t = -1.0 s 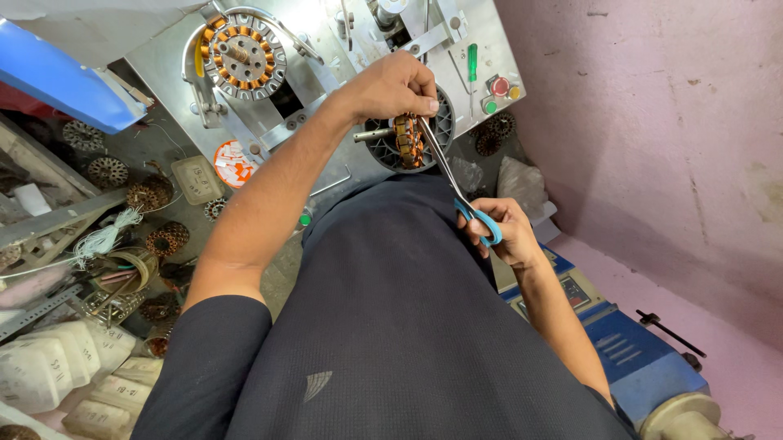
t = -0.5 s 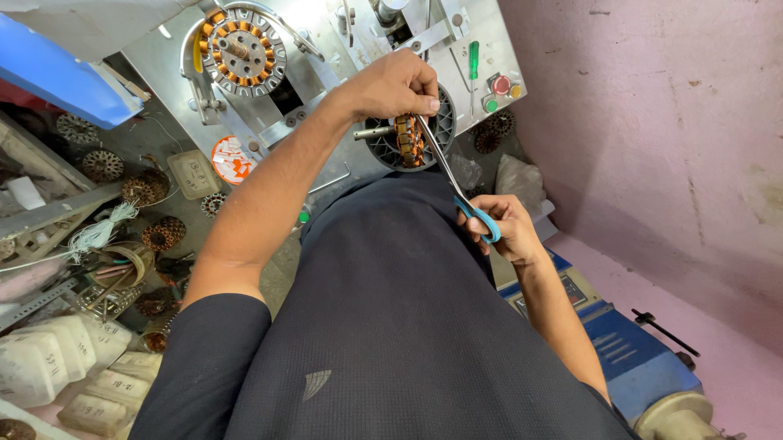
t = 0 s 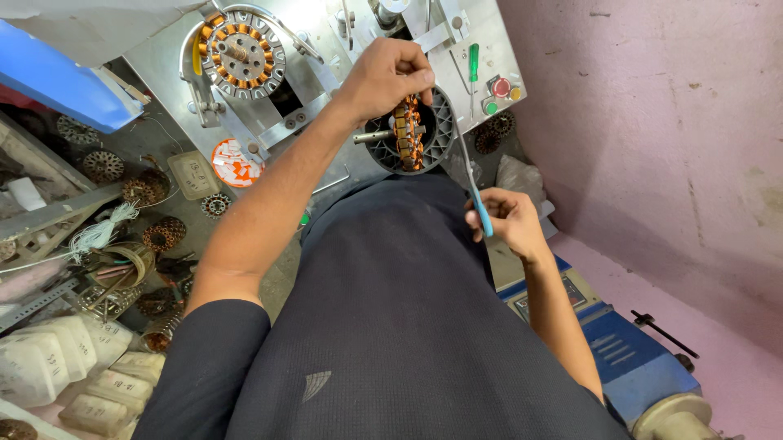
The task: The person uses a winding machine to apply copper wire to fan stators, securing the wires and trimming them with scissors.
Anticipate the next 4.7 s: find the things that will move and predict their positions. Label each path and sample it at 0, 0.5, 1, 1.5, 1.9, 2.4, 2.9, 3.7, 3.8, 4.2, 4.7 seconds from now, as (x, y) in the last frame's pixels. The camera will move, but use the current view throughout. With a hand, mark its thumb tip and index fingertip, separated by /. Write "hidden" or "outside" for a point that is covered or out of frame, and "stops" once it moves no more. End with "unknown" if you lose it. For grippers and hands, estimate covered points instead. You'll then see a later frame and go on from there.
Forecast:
blue-handled scissors: (475, 189) (453, 134) hidden hidden hidden hidden hidden hidden hidden hidden hidden
copper-wound stator with steel shaft: (407, 133) (406, 130) (413, 122) (411, 115) stops
left hand: (432, 75)/(430, 82) (409, 129)/(405, 138) (408, 169)/(402, 172) (365, 222)/(311, 153) (336, 205)/(329, 193) (315, 217)/(317, 211) (347, 222)/(352, 214) (350, 189)/(345, 182) (351, 197)/(345, 188) (342, 203)/(342, 193) (340, 203)/(335, 198)
right hand: (467, 216)/(468, 207) (451, 137)/(455, 125) (427, 157)/(411, 150) (375, 192)/(363, 193) (342, 198)/(331, 201) (318, 218)/(300, 208) (361, 214)/(330, 214) (372, 180)/(364, 179) (369, 178)/(362, 175) (355, 204)/(351, 201) (354, 193)/(353, 190)

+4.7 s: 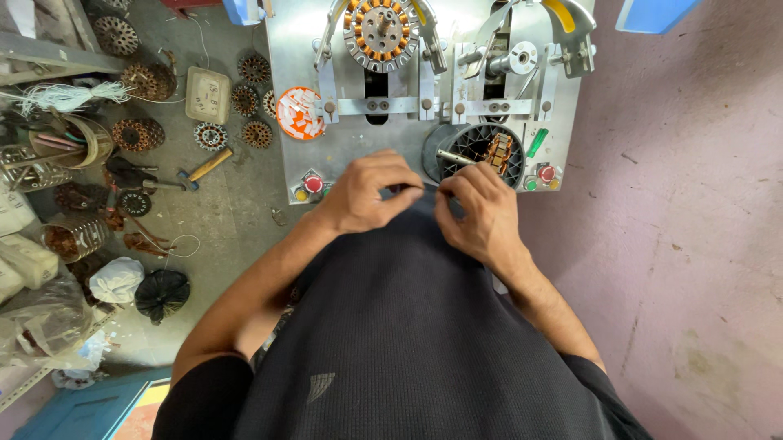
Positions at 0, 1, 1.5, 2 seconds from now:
left hand: (408, 196)/(407, 190) outside outside (321, 183)/(298, 184)
right hand: (439, 195)/(444, 192) (459, 207)/(464, 205) (460, 213)/(466, 209) (461, 202)/(466, 198)

